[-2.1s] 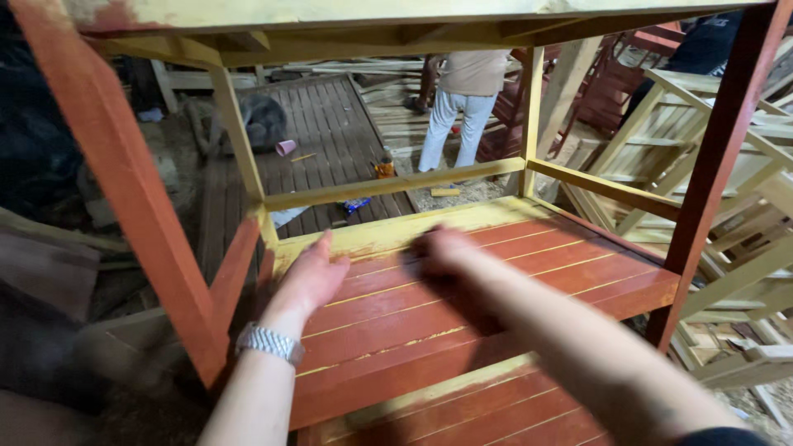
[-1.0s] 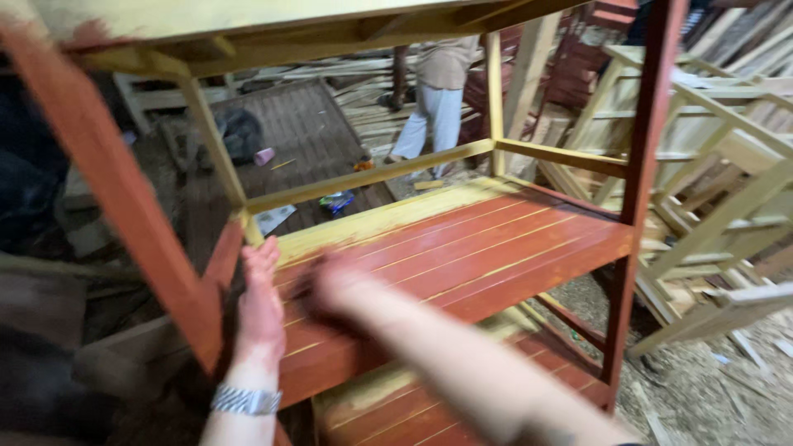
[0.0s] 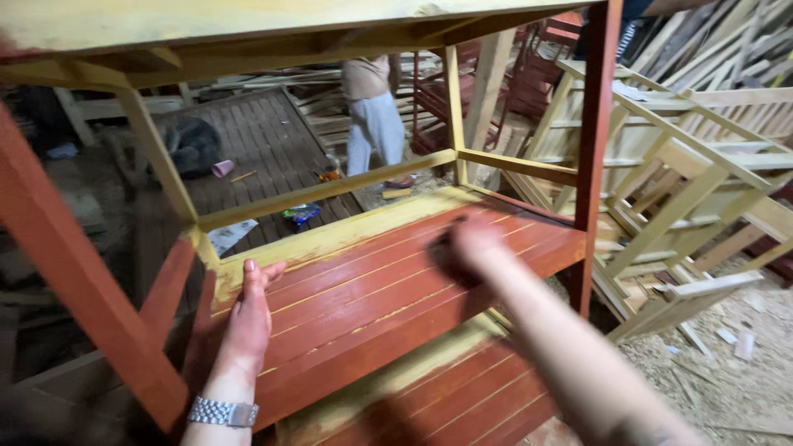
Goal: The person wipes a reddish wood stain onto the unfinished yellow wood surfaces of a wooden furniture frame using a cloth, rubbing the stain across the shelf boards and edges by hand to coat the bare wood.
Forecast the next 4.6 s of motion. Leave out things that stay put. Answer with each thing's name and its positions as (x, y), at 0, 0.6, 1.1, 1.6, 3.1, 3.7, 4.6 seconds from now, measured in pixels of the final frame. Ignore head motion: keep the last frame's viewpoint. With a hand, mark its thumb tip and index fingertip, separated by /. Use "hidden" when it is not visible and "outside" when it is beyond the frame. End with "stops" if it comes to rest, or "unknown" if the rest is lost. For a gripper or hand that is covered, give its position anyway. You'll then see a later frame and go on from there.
reddish-brown stained cloth: (454, 243) (373, 297) (459, 309) (502, 299) (524, 321) (497, 272) (335, 362)
left hand: (248, 265)/(286, 265) (333, 272)/(331, 253) (430, 264)/(418, 267) (450, 275)/(469, 271) (386, 273)/(415, 281) (347, 271)/(385, 277) (223, 287)/(286, 282)
right hand: (457, 242)/(460, 228) (405, 265)/(383, 262) (516, 311)/(501, 270) (502, 310)/(534, 290) (538, 304)/(553, 293) (486, 287)/(501, 273) (348, 389)/(331, 375)

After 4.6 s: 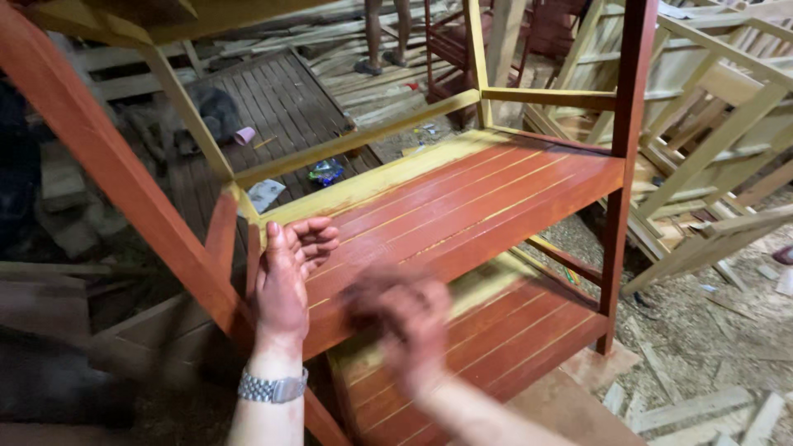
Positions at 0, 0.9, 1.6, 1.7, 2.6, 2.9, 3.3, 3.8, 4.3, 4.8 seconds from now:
reddish-brown stained cloth: (375, 297) (290, 342) (475, 230) (463, 214) (285, 201) (286, 238) (259, 244) (280, 239) (291, 230) (293, 227)
left hand: (268, 229)/(323, 225) (188, 258)/(262, 242) (249, 217)/(304, 214) (243, 216)/(296, 208) (325, 257)/(326, 253) (333, 258)/(326, 253) (315, 256)/(315, 253) (330, 248)/(330, 247) (330, 248)/(329, 250) (328, 259)/(311, 270)
right hand: (389, 322)/(373, 308) (280, 372)/(268, 369) (489, 256)/(494, 221) (472, 228)/(483, 197) (276, 187)/(273, 182) (287, 261)/(264, 244) (244, 265)/(235, 247) (281, 248)/(285, 252) (299, 242)/(296, 242) (299, 238)/(292, 229)

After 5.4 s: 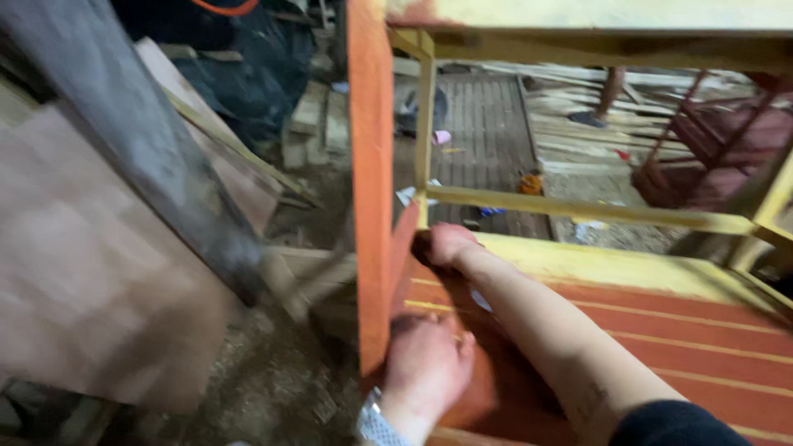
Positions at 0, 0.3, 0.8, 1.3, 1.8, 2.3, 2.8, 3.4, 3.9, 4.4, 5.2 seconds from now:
reddish-brown stained cloth: (425, 247) (423, 244) (424, 240) (441, 247) (476, 252) (425, 242) (428, 245) (424, 268) (426, 305) (495, 261) (431, 257)
left hand: (466, 338)/(447, 333) (470, 338)/(449, 332) (468, 334)/(448, 328) (483, 338)/(465, 323) (492, 342)/(475, 327) (476, 347)/(459, 335) (480, 351)/(460, 343) (494, 361)/(477, 344) (482, 372)/(472, 339) (503, 384)/(492, 348) (481, 342)/(457, 329)
right hand: (423, 255)/(430, 249) (427, 252)/(420, 244) (429, 251)/(424, 234) (449, 247)/(430, 244) (469, 265)/(478, 249) (415, 249)/(417, 240) (423, 250)/(425, 243) (411, 281)/(415, 270) (433, 323)/(415, 319) (490, 267)/(486, 247) (423, 263)/(427, 251)

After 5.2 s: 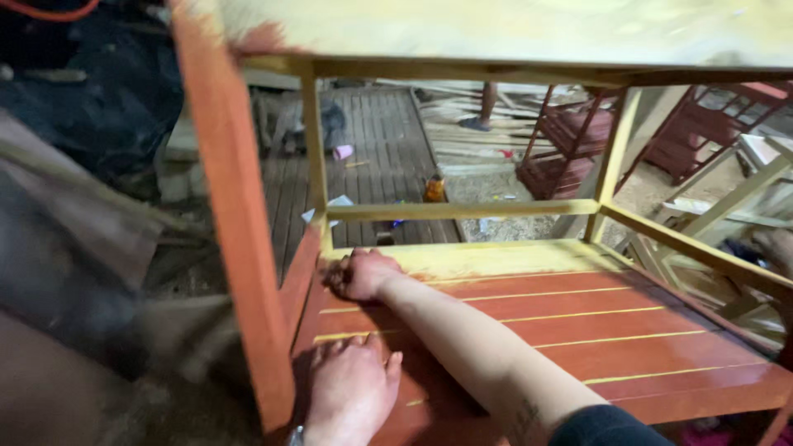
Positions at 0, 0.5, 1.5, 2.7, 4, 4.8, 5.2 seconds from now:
reddish-brown stained cloth: (339, 275) (489, 260) (468, 270) (391, 285) (410, 297) (430, 316) (441, 327)
left hand: (397, 354)/(373, 345) (390, 303)/(386, 305) unknown
right hand: (332, 283)/(335, 269) (479, 271)/(485, 258) (467, 287)/(465, 270) (387, 303)/(378, 278) (407, 317)/(395, 295) (350, 346)/(358, 320) (450, 356)/(466, 326)

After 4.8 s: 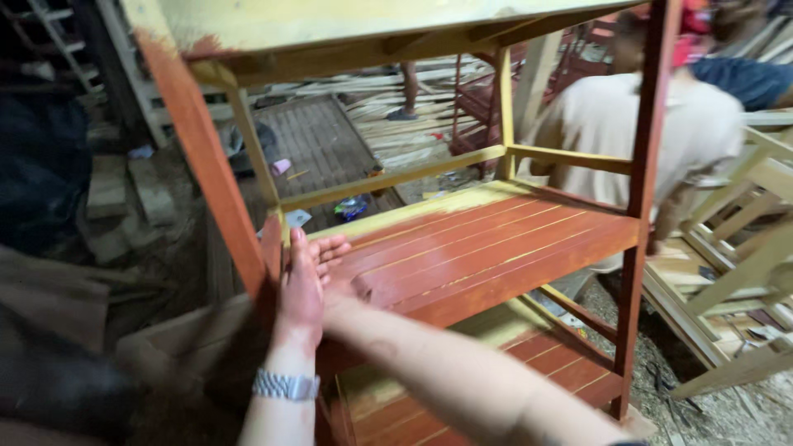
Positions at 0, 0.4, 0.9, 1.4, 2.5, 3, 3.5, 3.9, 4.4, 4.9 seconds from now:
reddish-brown stained cloth: (386, 269) (396, 274) (537, 220) (402, 294) (481, 218) (443, 230) (447, 221) (448, 222) (424, 225) (387, 233)
left hand: (294, 233)/(344, 241) (331, 239)/(370, 247) (358, 224)/(384, 238) (410, 205)/(425, 221) (379, 267)/(361, 270) (378, 274)/(360, 274) (356, 271)/(350, 272) (353, 268)/(353, 269) (348, 270)/(346, 273) (351, 275)/(349, 276)
right hand: (324, 309)/(326, 289) (409, 293)/(417, 269) (546, 235)/(549, 223) (400, 304)/(399, 292) (476, 233)/(476, 202) (441, 243)/(435, 231) (445, 230)/(430, 222) (442, 226)/(447, 218) (414, 230)/(418, 227) (385, 244)/(387, 236)

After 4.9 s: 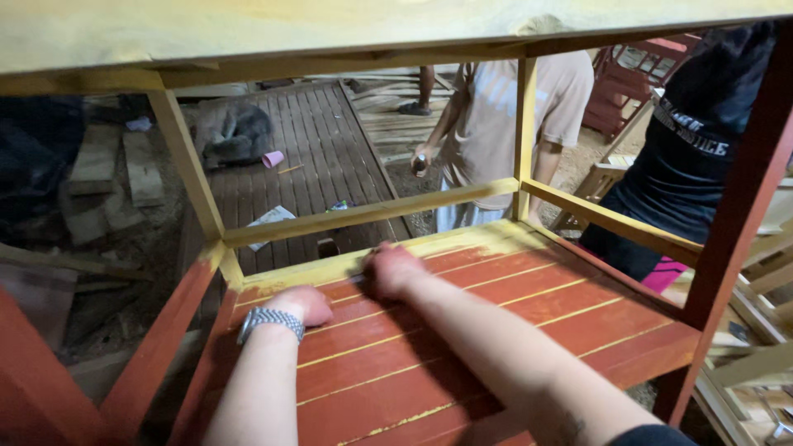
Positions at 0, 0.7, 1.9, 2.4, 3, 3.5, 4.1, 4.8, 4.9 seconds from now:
reddish-brown stained cloth: (373, 268) (390, 272) (445, 251) (388, 268) (501, 242) (492, 245) (455, 257) (364, 297) (380, 292)
left hand: (326, 314)/(325, 312) (329, 312)/(329, 306) (325, 304)/(326, 304) (320, 303)/(315, 305) (317, 305)/(312, 303) (317, 305)/(310, 307) (322, 306)/(315, 305) (342, 305)/(328, 295) (340, 306)/(326, 297)
right hand: (369, 284)/(373, 271) (393, 287)/(395, 277) (440, 264)/(440, 243) (382, 286)/(386, 274) (486, 254)/(504, 241) (480, 256)/(493, 244) (462, 273)/(455, 249) (369, 319)/(359, 288) (386, 314)/(370, 289)

